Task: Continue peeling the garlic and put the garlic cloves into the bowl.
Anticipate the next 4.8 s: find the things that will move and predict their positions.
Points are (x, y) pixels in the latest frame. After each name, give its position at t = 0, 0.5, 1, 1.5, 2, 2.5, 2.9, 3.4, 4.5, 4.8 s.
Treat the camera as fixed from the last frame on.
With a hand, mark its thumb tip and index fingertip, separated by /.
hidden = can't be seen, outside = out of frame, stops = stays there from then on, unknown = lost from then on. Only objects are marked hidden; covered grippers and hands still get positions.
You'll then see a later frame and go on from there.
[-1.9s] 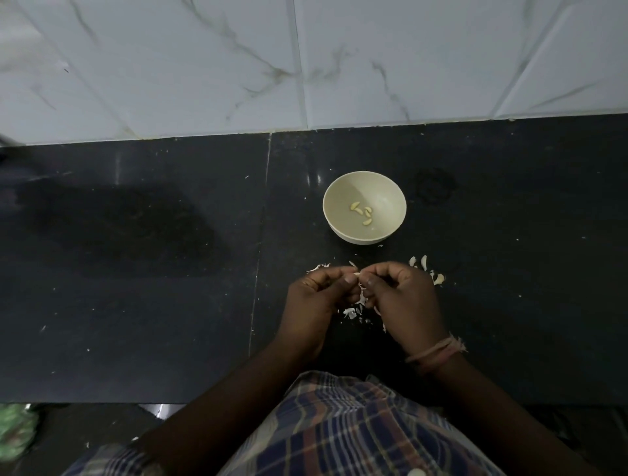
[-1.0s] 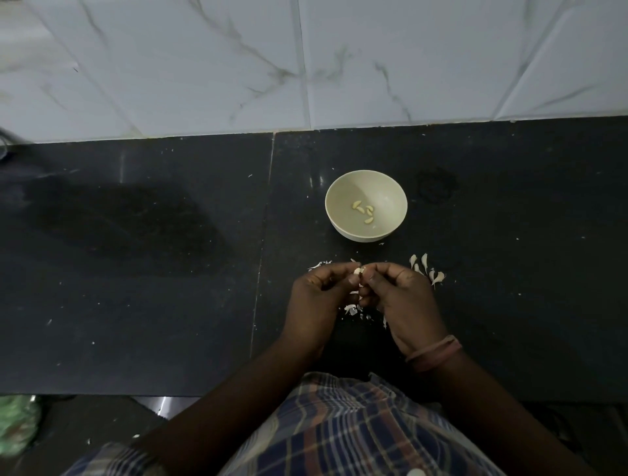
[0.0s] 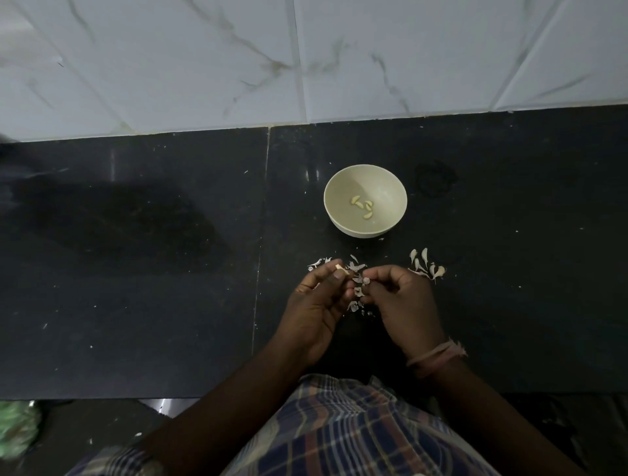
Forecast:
small garlic clove: (341, 268) (346, 266) (350, 255) (362, 259) (363, 262) (361, 263) (351, 260) (346, 261) (355, 264) (358, 264)
left hand: (342, 276)/(345, 264) (346, 276)/(348, 265) (351, 267)/(353, 256) (358, 267)/(359, 258) (356, 268)/(363, 260) (358, 271)/(364, 265) (349, 263)/(355, 256) (344, 265)/(347, 259) (352, 273)/(355, 269) (355, 272)/(360, 267)
right hand: (369, 283)/(362, 276) (367, 264)/(366, 273) (359, 260)/(357, 258) (362, 262)/(364, 265) (363, 262)/(364, 268) (368, 261)/(366, 269) (373, 261)/(370, 253) (367, 263)/(362, 257) (359, 270)/(362, 269) (361, 269)/(366, 271)

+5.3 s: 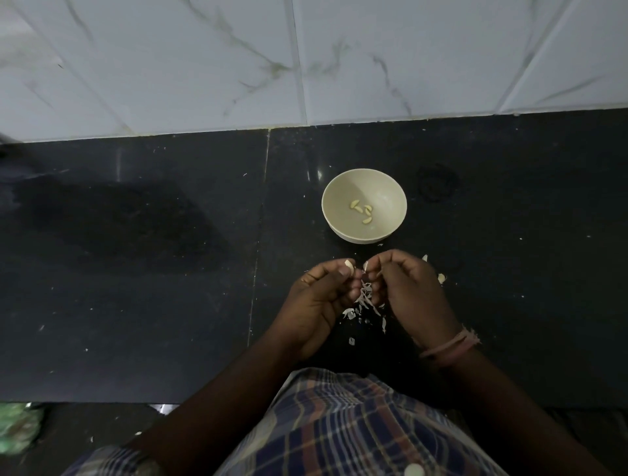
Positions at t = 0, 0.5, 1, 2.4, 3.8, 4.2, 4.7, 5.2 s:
small garlic clove: (349, 266) (344, 264) (345, 266) (348, 280) (351, 273) (346, 270) stops
left hand: (348, 273)/(355, 266) (337, 269)/(351, 260) (337, 273)/(347, 265) (347, 294)/(350, 285) (352, 280)/(346, 265) (344, 278)/(340, 264) (343, 275)/(339, 259) (348, 277)/(345, 264)
right hand: (384, 265)/(368, 272) (373, 279)/(357, 269) (364, 271)/(360, 266) (353, 281)/(352, 289) (367, 260)/(365, 274) (357, 271)/(354, 265) (348, 274)/(354, 269) (349, 273)/(352, 272)

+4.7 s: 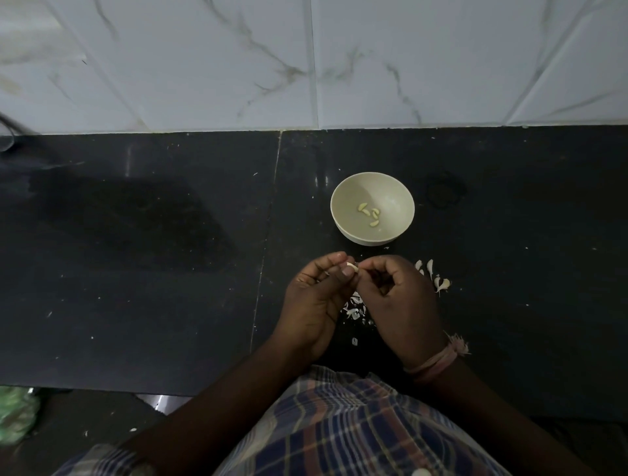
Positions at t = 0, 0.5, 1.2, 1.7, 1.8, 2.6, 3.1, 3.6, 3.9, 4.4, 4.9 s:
small garlic clove: (352, 266) (355, 268) (356, 267) (352, 263) (352, 264) (356, 269) (358, 276) (362, 277) (359, 270) (350, 265) (355, 270)
right hand: (355, 272)/(361, 268) (356, 271)/(359, 270) (354, 271)/(355, 276) (361, 264)/(354, 269) (359, 264)/(355, 269) (361, 269)/(359, 268) (360, 280)/(361, 282) (365, 280)/(364, 286) (364, 269)/(359, 275) (374, 257)/(376, 269) (359, 271)/(357, 246)

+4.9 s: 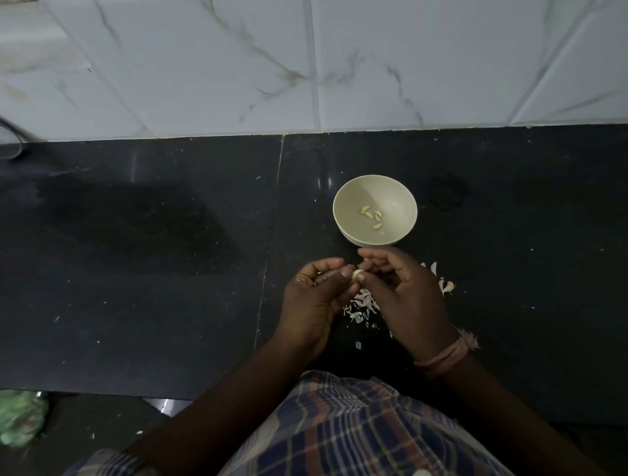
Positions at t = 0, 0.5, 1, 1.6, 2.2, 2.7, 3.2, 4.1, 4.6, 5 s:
right hand: (362, 274)/(360, 249) (358, 278)/(372, 246) (357, 278)/(371, 254) (357, 276)/(374, 247) (358, 268)/(373, 244) (356, 269)/(383, 257) (353, 273)/(383, 258) (376, 269)/(368, 278) (368, 270)/(367, 267) (367, 279)/(369, 279)

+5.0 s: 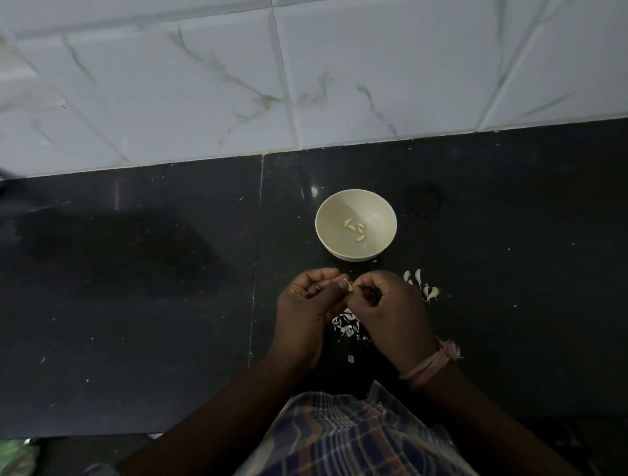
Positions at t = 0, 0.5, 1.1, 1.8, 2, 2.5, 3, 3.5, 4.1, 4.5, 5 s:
small garlic clove: (349, 288) (349, 278) (355, 265) (364, 244) (365, 246) (376, 252) (342, 228) stops
slender garlic clove: hidden hidden hidden hidden hidden hidden hidden (411, 298) (410, 296) (390, 291) (362, 284)
left hand: (344, 286)/(338, 274) (342, 275)/(342, 266) (347, 262)/(341, 252) (332, 259)/(337, 254) (334, 266)/(341, 260) (352, 274)/(357, 269) (358, 276)/(367, 272) (361, 274)/(382, 281) (364, 290)/(370, 284) (369, 292)/(380, 285) (363, 290)/(363, 284)
right hand: (353, 294)/(354, 295) (368, 272)/(364, 286) (355, 268)/(358, 246) (368, 250)/(365, 244) (370, 251)/(367, 246) (385, 256)/(378, 251) (384, 257)/(381, 252) (354, 297)/(349, 271) (407, 291)/(405, 298) (392, 284)/(388, 288) (371, 286)/(364, 284)

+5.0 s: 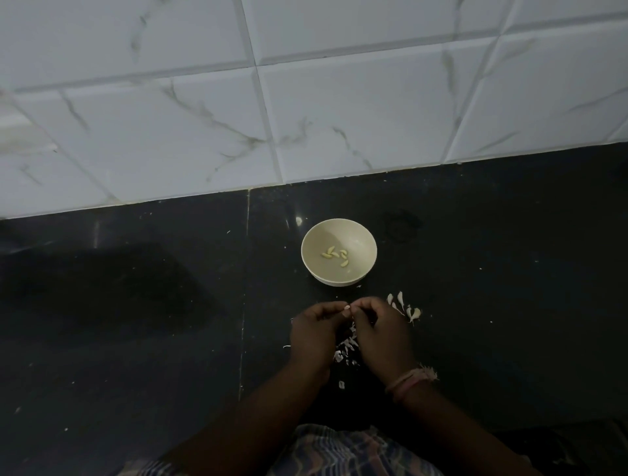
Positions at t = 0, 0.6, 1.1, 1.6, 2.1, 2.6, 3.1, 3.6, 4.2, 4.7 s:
slender garlic clove: (347, 308) (345, 314) (343, 318) (340, 312) (314, 308) (324, 305) (332, 302) stops
left hand: (349, 314)/(349, 308) (347, 323)/(347, 315) (341, 326)/(347, 315) (342, 320)/(341, 312) (315, 310)/(316, 300) (324, 307)/(324, 294) (330, 310)/(335, 303) (338, 312)/(340, 304) (332, 309)/(339, 303) (336, 314)/(341, 310)
right hand: (357, 309)/(350, 308) (352, 315)/(347, 317) (342, 319)/(340, 323) (346, 313)/(343, 318) (355, 314)/(350, 321) (342, 307)/(343, 305) (340, 302)/(335, 295) (345, 310)/(344, 310) (341, 312)/(340, 312) (342, 320)/(346, 326)

